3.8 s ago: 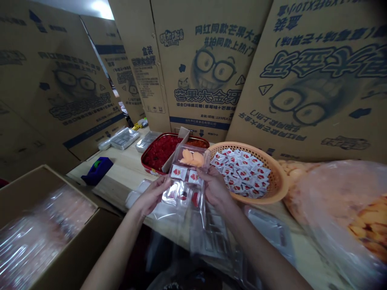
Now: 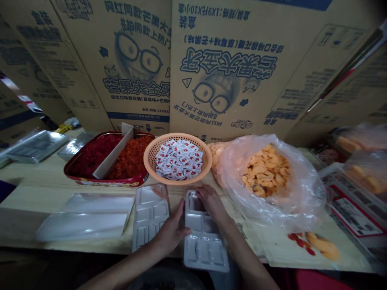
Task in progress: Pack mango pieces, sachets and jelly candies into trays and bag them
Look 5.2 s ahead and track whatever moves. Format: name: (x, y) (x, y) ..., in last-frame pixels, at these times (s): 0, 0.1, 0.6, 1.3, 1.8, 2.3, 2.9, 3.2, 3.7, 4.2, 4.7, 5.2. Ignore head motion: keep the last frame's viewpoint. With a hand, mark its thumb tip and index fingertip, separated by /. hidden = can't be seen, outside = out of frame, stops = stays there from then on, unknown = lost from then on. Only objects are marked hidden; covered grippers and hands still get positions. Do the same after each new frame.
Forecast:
clear compartment tray: (204, 229) (204, 230) (205, 229) (203, 231) (204, 233) (206, 230) (208, 230) (207, 230) (208, 231) (200, 232) (157, 222) (126, 212)
orange mango piece: hidden hidden hidden hidden hidden hidden hidden (222, 194) (205, 200) (188, 196) (154, 191) (117, 188)
orange mango piece: hidden hidden hidden hidden hidden hidden hidden hidden hidden (235, 171) (166, 191) (131, 184)
left hand: (190, 231)/(185, 199) (191, 230)/(184, 199) (194, 227)/(189, 200) (194, 216)/(191, 216) (192, 214)/(190, 219) (189, 215)/(189, 205) (207, 220)/(204, 204) (212, 224)/(208, 202) (207, 228)/(206, 208) (189, 225)/(193, 210) (155, 218)/(159, 196) (115, 212)/(121, 194)
right hand: (198, 194)/(195, 192) (198, 194)/(196, 192) (206, 191)/(202, 188) (208, 191)/(204, 188) (209, 193)/(205, 189) (216, 195)/(210, 190) (258, 177)/(257, 178) (234, 202)/(227, 195) (247, 178)/(248, 178) (243, 170)/(242, 163) (171, 185)/(164, 183) (167, 170)/(161, 168)

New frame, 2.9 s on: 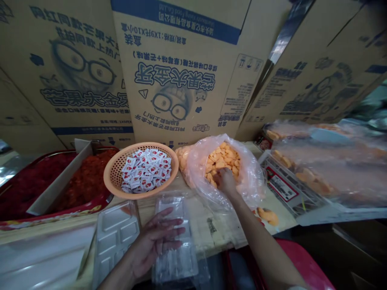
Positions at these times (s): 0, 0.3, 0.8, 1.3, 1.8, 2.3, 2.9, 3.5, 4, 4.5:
clear compartment tray: (175, 237) (174, 237) (175, 238) (165, 242) (118, 247) (76, 249) (69, 232) (52, 251) (21, 273) (2, 275)
orange mango piece: hidden (185, 196) (170, 207) (151, 207) (114, 212) (63, 222) (39, 223) (26, 232) outside outside
orange mango piece: hidden hidden hidden (192, 172) (125, 209) (83, 211) (60, 210) (46, 218) (13, 237) outside
white and red sachet: hidden hidden hidden hidden hidden hidden (91, 193) (32, 256) outside outside
white and red sachet: hidden hidden hidden hidden hidden hidden hidden (53, 232) (32, 248) (11, 255)
left hand: (172, 227)/(171, 210) (177, 229)/(176, 207) (172, 235)/(173, 214) (153, 238)/(158, 220) (113, 244)/(121, 216) (57, 254)/(69, 227) (45, 258)/(50, 227) (24, 274)/(40, 232) outside outside
right hand: (217, 173)/(217, 174) (195, 201)/(188, 196) (209, 175)/(210, 175) (197, 170)/(196, 164) (131, 200)/(123, 200) (134, 184)/(127, 184) (90, 188)/(98, 188) (41, 232)/(42, 231) (19, 198)/(18, 199) (7, 208)/(16, 201)

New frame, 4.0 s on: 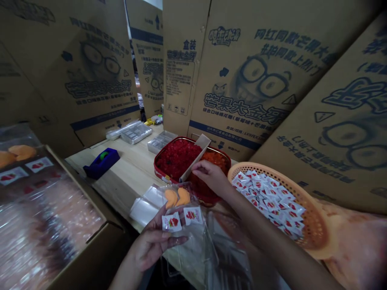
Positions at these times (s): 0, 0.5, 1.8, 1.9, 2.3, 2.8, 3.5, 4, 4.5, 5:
clear compartment tray: (184, 227) (168, 213) (156, 195) (156, 197) (158, 196) (158, 193) (156, 194) (156, 198) (158, 202) (158, 204)
orange mango piece: (171, 197) (154, 193) (139, 185) (139, 186) (140, 187) (141, 184) (139, 185) (140, 187) (140, 189) (141, 192)
orange mango piece: (183, 196) (165, 189) (148, 180) (149, 181) (150, 181) (151, 179) (148, 180) (150, 182) (150, 185) (151, 186)
white and red sachet: (172, 222) (157, 213) (149, 198) (148, 199) (150, 199) (150, 196) (148, 196) (149, 199) (149, 202) (150, 205)
white and red sachet: (192, 215) (174, 204) (160, 187) (159, 189) (162, 188) (162, 186) (160, 186) (161, 190) (161, 191) (163, 194)
red jelly candies: hidden hidden (166, 186) (164, 201) (166, 210) (167, 206) (166, 205) (164, 214) (163, 222) (163, 228)
red jelly candies: hidden hidden hidden hidden hidden hidden (171, 195) (165, 208) (174, 205) (174, 207)
left hand: (168, 235)/(170, 200) (154, 221)/(152, 196) (149, 205)/(143, 187) (149, 205)/(144, 187) (150, 205)/(144, 188) (151, 202)/(143, 185) (150, 202)/(143, 185) (151, 207)/(145, 188) (150, 210)/(144, 191) (150, 213)/(144, 191)
right hand: (193, 172)/(191, 171) (164, 163)/(166, 160) (166, 184)/(166, 186) (166, 198)/(164, 200) (180, 162)/(177, 160) (180, 158)/(182, 157) (175, 190)/(175, 188) (161, 209)/(162, 205) (163, 185)/(163, 181) (179, 215)/(178, 214)

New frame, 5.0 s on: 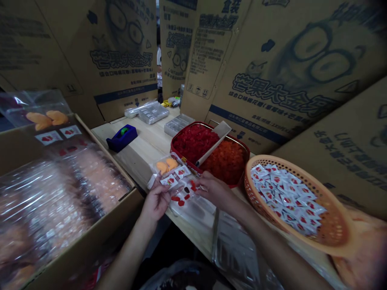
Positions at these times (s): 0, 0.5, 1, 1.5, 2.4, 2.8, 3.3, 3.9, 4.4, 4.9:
clear compartment tray: (177, 181) (178, 187) (184, 196) (191, 203) (217, 225) (248, 224) (268, 230) (302, 195) (292, 179) (293, 177)
orange mango piece: (161, 168) (164, 172) (171, 178) (178, 181) (202, 192) (242, 187) (267, 191) (336, 181) (332, 171) (331, 173)
orange mango piece: (172, 164) (174, 168) (182, 175) (189, 180) (216, 193) (257, 194) (284, 203) (347, 195) (343, 188) (339, 188)
white and red sachet: (170, 180) (170, 188) (176, 195) (180, 201) (204, 217) (236, 209) (256, 215) (304, 178) (293, 165) (293, 164)
white and red sachet: (183, 172) (184, 180) (191, 188) (197, 194) (227, 218) (262, 225) (286, 235) (322, 209) (303, 192) (299, 190)
red jelly candies: (181, 202) (180, 212) (184, 224) (186, 232) (206, 257) (226, 240) (242, 246) (267, 182) (260, 167) (262, 167)
red jelly candies: (193, 186) (197, 195) (204, 206) (209, 218) (238, 251) (261, 257) (283, 268) (292, 222) (269, 201) (269, 197)
clear plastic tray lid: (236, 244) (236, 244) (235, 239) (246, 259) (218, 226) (247, 224) (266, 229) (307, 196) (304, 183) (307, 181)
clear plastic bag: hidden hidden hidden hidden (177, 197) (177, 197) (191, 201) (242, 219) (235, 233) (233, 241)
left hand: (170, 187)/(164, 168) (170, 194)/(166, 173) (175, 203)/(171, 178) (175, 194)/(180, 187) (208, 220)/(206, 200) (205, 194)/(206, 186) (201, 189)/(203, 189) (222, 193)/(212, 194) (226, 216)/(215, 203) (227, 221)/(215, 211)
right hand: (197, 194)/(195, 192) (225, 169)/(219, 166) (235, 204)/(230, 198) (233, 193)/(227, 199) (219, 199)/(212, 192) (258, 206)/(257, 203) (283, 215)/(281, 209) (340, 197)/(334, 191) (328, 185)/(322, 178) (327, 185)/(323, 173)

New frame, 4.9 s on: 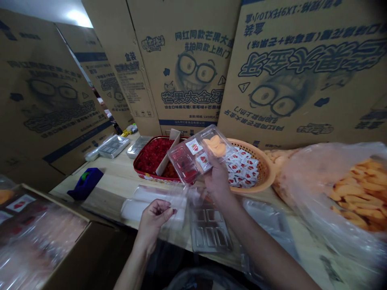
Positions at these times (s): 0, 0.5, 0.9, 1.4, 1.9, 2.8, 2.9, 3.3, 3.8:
clear compartment tray: (198, 155) (197, 154) (200, 153) (196, 156) (190, 162) (188, 169) (188, 169) (181, 183) (180, 200)
orange mango piece: (212, 143) (212, 143) (216, 141) (210, 145) (200, 146) (191, 150) (191, 150) (179, 164) (173, 177)
orange mango piece: (220, 150) (219, 150) (223, 148) (217, 152) (207, 153) (201, 155) (201, 155) (190, 164) (186, 176)
white and red sachet: (194, 147) (193, 145) (196, 143) (192, 147) (183, 156) (179, 168) (179, 169) (171, 182) (171, 200)
white and red sachet: (204, 161) (203, 161) (207, 160) (202, 163) (197, 169) (197, 175) (197, 175) (190, 185) (190, 198)
red jelly candies: (179, 157) (177, 155) (178, 152) (176, 157) (167, 172) (169, 188) (169, 189) (165, 204) (168, 227)
red jelly candies: (191, 176) (189, 175) (189, 172) (187, 175) (184, 186) (191, 195) (192, 195) (190, 206) (193, 221)
clear plastic tray lid: (198, 155) (197, 154) (200, 153) (196, 156) (190, 162) (188, 169) (188, 169) (181, 183) (180, 200)
clear plastic bag: (175, 222) (177, 222) (173, 220) (175, 220) (172, 216) (169, 225) (170, 225) (172, 221) (177, 213)
left hand: (173, 209)/(168, 206) (173, 210)/(168, 209) (171, 210)/(166, 209) (171, 211)/(166, 210) (163, 202)/(161, 202) (166, 193)/(168, 190) (166, 192)/(168, 189) (166, 184)/(168, 185) (168, 184)/(172, 182)
right hand: (210, 151)/(213, 144) (207, 153)/(212, 144) (211, 152)/(215, 145) (207, 154)/(210, 147) (199, 161)/(200, 153) (196, 167)/(195, 161) (196, 167)/(195, 161) (187, 174)/(186, 163) (192, 169)/(194, 163)

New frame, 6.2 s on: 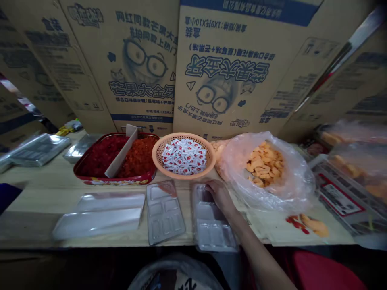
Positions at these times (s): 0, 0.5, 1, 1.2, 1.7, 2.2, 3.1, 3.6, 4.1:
clear compartment tray: (212, 216) (216, 215) (219, 215) (218, 216) (222, 215) (219, 214) (165, 208) (137, 199) (140, 198)
orange mango piece: hidden hidden hidden hidden (226, 189) (217, 187) (160, 184) (126, 181) (124, 176)
orange mango piece: hidden hidden hidden hidden hidden hidden (170, 182) (137, 176) (134, 171)
right hand: (207, 186)/(204, 186) (221, 183)/(216, 179) unknown

